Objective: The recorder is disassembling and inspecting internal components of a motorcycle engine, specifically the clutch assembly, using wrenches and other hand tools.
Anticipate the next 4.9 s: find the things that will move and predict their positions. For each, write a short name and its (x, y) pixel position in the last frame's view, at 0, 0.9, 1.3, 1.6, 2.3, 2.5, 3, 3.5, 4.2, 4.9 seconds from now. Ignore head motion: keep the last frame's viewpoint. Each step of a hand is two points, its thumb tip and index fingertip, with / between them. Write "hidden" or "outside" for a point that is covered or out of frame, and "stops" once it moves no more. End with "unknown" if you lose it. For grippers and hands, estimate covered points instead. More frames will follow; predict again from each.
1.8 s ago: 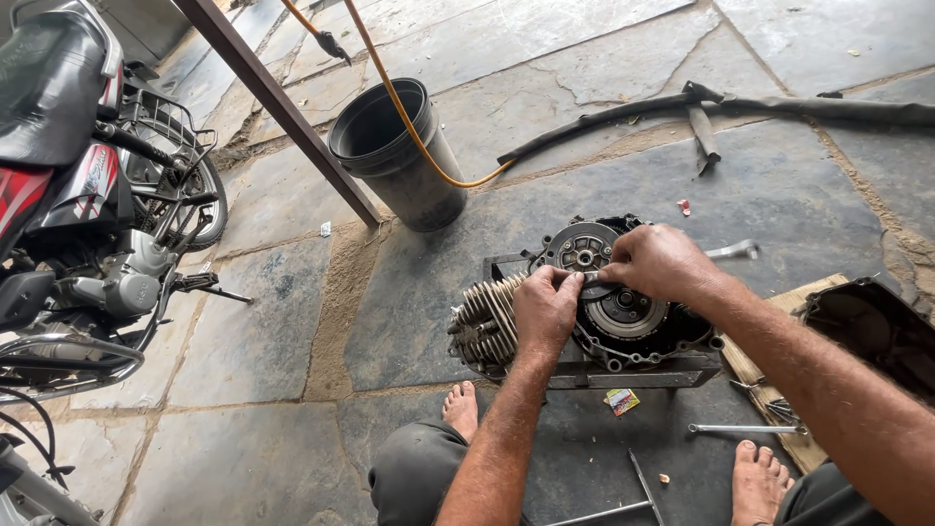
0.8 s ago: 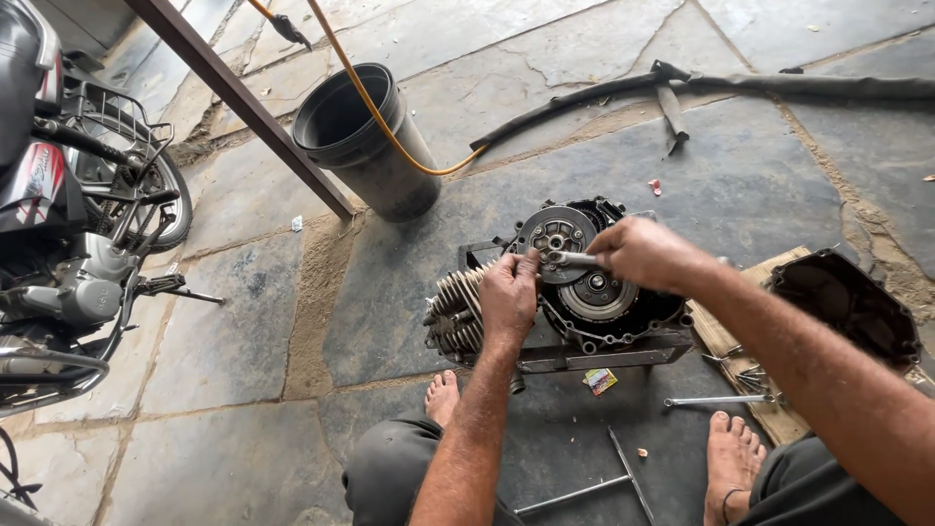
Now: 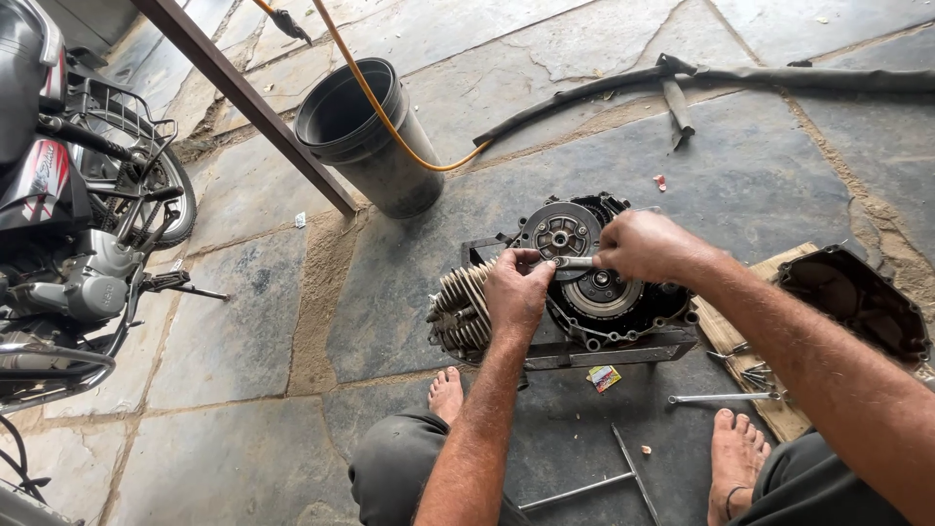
long silver double-ended ring wrench: (637, 263) (644, 255) (641, 252) (642, 242) (568, 339) (623, 296) (637, 230) (642, 234) (595, 325) (634, 212)
left hand: (549, 263)/(535, 257) (540, 251)/(541, 258) (549, 257)/(542, 258) (550, 258)/(548, 265) (548, 253)/(542, 259) (541, 247)/(545, 245) (558, 259)/(554, 264) (560, 257)/(550, 264) (549, 253)/(548, 256) (559, 258)/(555, 263)
right hand: (594, 263)/(607, 256) (600, 253)/(601, 249) (602, 255)/(608, 249) (598, 249)/(608, 245) (554, 306)/(550, 305) (585, 281)/(577, 282) (585, 249)/(602, 239) (588, 252)/(608, 239) (573, 305)/(561, 292) (578, 250)/(602, 232)

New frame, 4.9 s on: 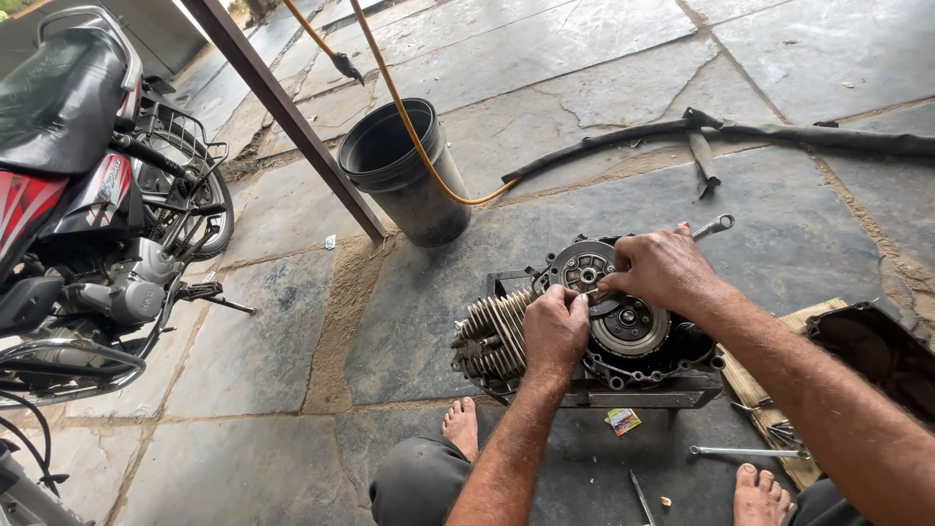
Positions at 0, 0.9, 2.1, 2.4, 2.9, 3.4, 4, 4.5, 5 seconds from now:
long silver double-ended ring wrench: (657, 259) (566, 379) (669, 310) (672, 312) (664, 327) (561, 383) (669, 307) (649, 300) (595, 391)
left hand: (582, 297)/(578, 302) (586, 296)/(579, 300) (557, 289)/(533, 282) (578, 299)/(543, 283) (575, 304)/(540, 284) (582, 304)/(545, 282) (569, 293)/(536, 284) (570, 309)/(532, 288) (565, 308)/(530, 286)
right hand: (602, 291)/(625, 275) (573, 394)/(576, 400) (663, 307)/(670, 311) (663, 309)/(668, 310) (654, 320)/(662, 329) (557, 368)/(550, 380) (645, 300)/(650, 300) (611, 305)/(636, 297) (577, 364)/(584, 360)

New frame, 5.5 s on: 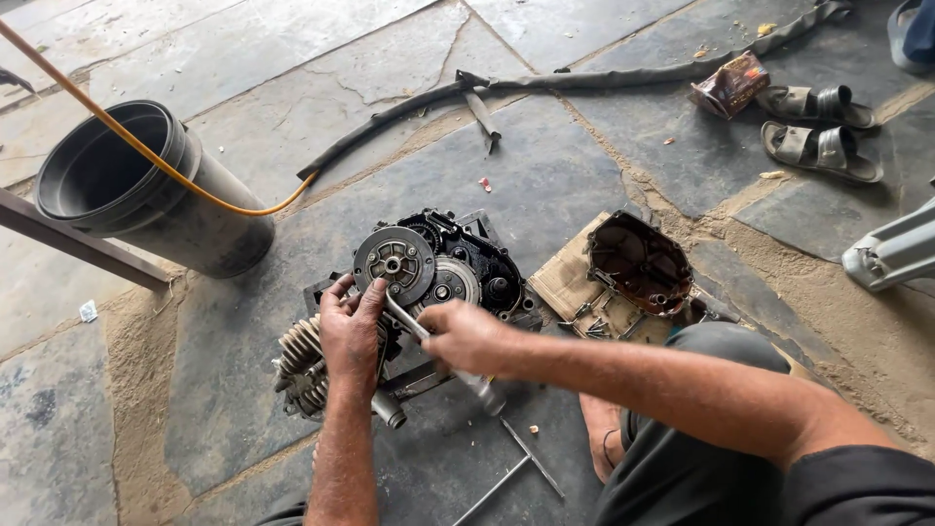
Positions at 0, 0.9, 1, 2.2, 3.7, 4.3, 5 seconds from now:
long silver double-ended ring wrench: (438, 349) (455, 247) (456, 244) (436, 357) (483, 292) (450, 339) (481, 265)
right hand: (421, 343)/(412, 342) (421, 250)/(435, 242) (415, 250)/(437, 240) (431, 376)/(428, 375) (468, 298)/(489, 302) (458, 353)/(449, 351) (482, 263)/(487, 262)

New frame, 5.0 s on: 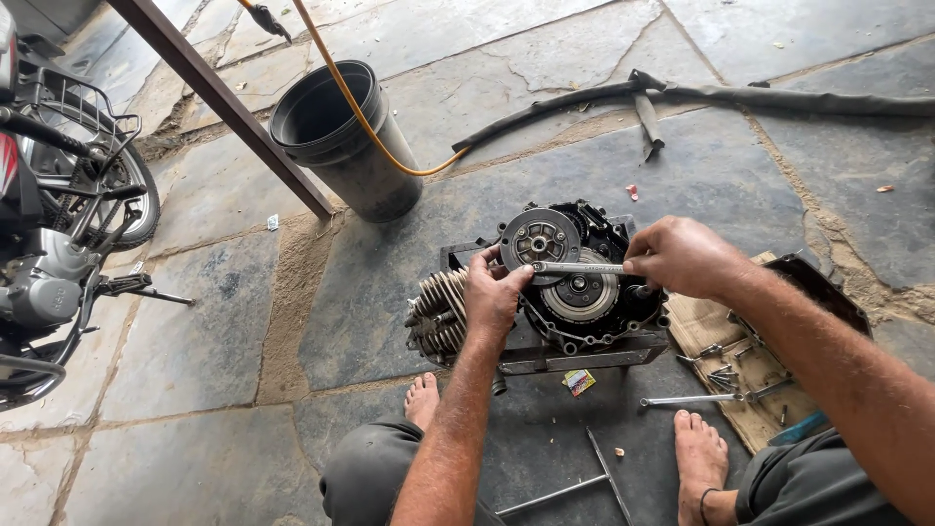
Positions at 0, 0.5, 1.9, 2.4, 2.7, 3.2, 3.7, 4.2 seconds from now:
long silver double-ended ring wrench: (624, 269) (572, 338) (555, 343) (611, 278) (627, 271) (615, 281) (546, 326) (624, 256)
left hand: (527, 268)/(504, 250) (515, 262)/(503, 250) (518, 254)/(502, 245) (515, 244)/(497, 244) (519, 251)/(501, 245) (527, 266)/(500, 246) (508, 244)/(503, 243) (524, 258)/(505, 243)
right hand: (626, 267)/(631, 267) (569, 341)/(566, 343) (548, 343)/(549, 348) (610, 283)/(598, 287) (608, 269)/(619, 271) (584, 277)/(608, 281) (542, 324)/(536, 327) (603, 256)/(608, 255)

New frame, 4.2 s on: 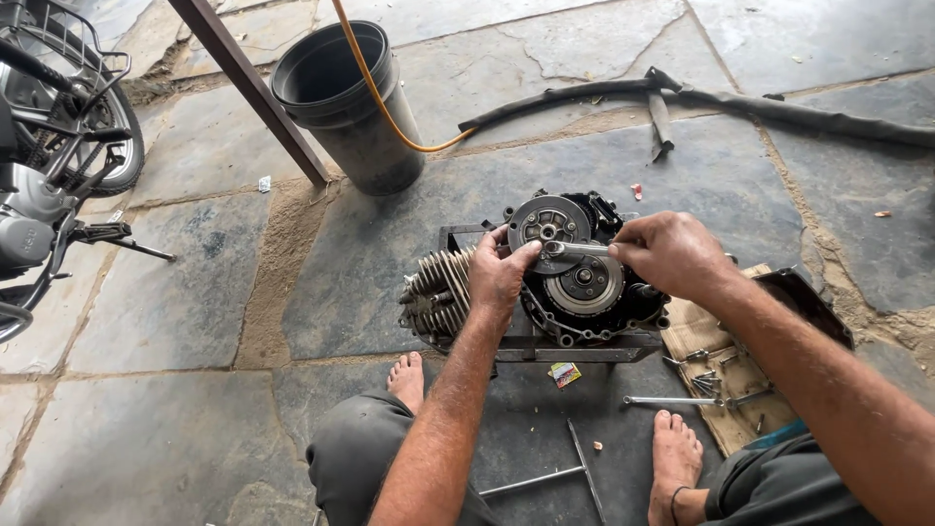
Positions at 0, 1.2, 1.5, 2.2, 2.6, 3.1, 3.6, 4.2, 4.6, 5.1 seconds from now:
long silver double-ended ring wrench: (636, 253) (565, 335) (612, 284) (629, 262) (610, 285) (603, 297) (579, 321) (751, 258) (732, 267) (744, 267)
left hand: (534, 245)/(514, 228) (540, 247)/(516, 228) (522, 228)/(515, 229) (521, 227)/(522, 244) (517, 227)/(522, 242) (517, 228)/(522, 244) (526, 222)/(526, 234) (562, 293)/(550, 274) (589, 291)/(589, 267) (584, 282)/(577, 272)
right hand: (614, 251)/(618, 250) (548, 293)/(541, 298) (585, 267)/(583, 278) (579, 262)/(603, 265) (574, 268)/(588, 275) (574, 273)/(579, 280) (554, 281)/(553, 285) (731, 219)/(723, 226) (706, 239)/(701, 245) (718, 249)/(712, 257)

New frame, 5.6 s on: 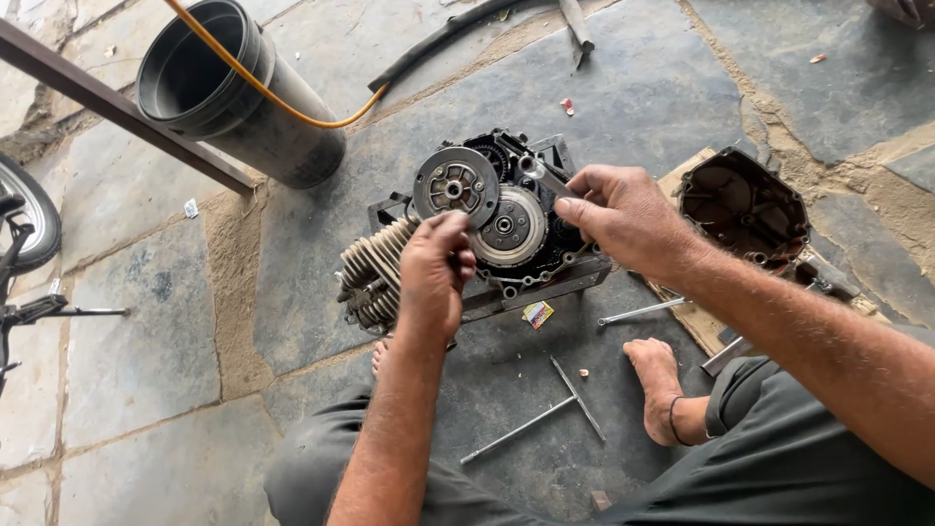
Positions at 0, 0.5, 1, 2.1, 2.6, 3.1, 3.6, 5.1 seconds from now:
long silver double-ended ring wrench: (592, 213) (598, 233) (613, 222) (621, 219) (619, 219) (603, 226) (535, 273) (550, 264)
left hand: (458, 219)/(459, 218) (507, 245)/(493, 219) (508, 243)/(498, 225) (506, 257)/(496, 225) (507, 258)/(499, 226) (503, 261)/(495, 226) (499, 262)/(495, 228) (486, 255)/(510, 243)
right hand: (560, 207)/(561, 208) (558, 231)/(567, 221) (573, 220)/(585, 211) (579, 214)/(590, 204) (575, 216)/(586, 206) (568, 219)/(570, 215) (513, 258)/(493, 235) (510, 269)/(505, 255)

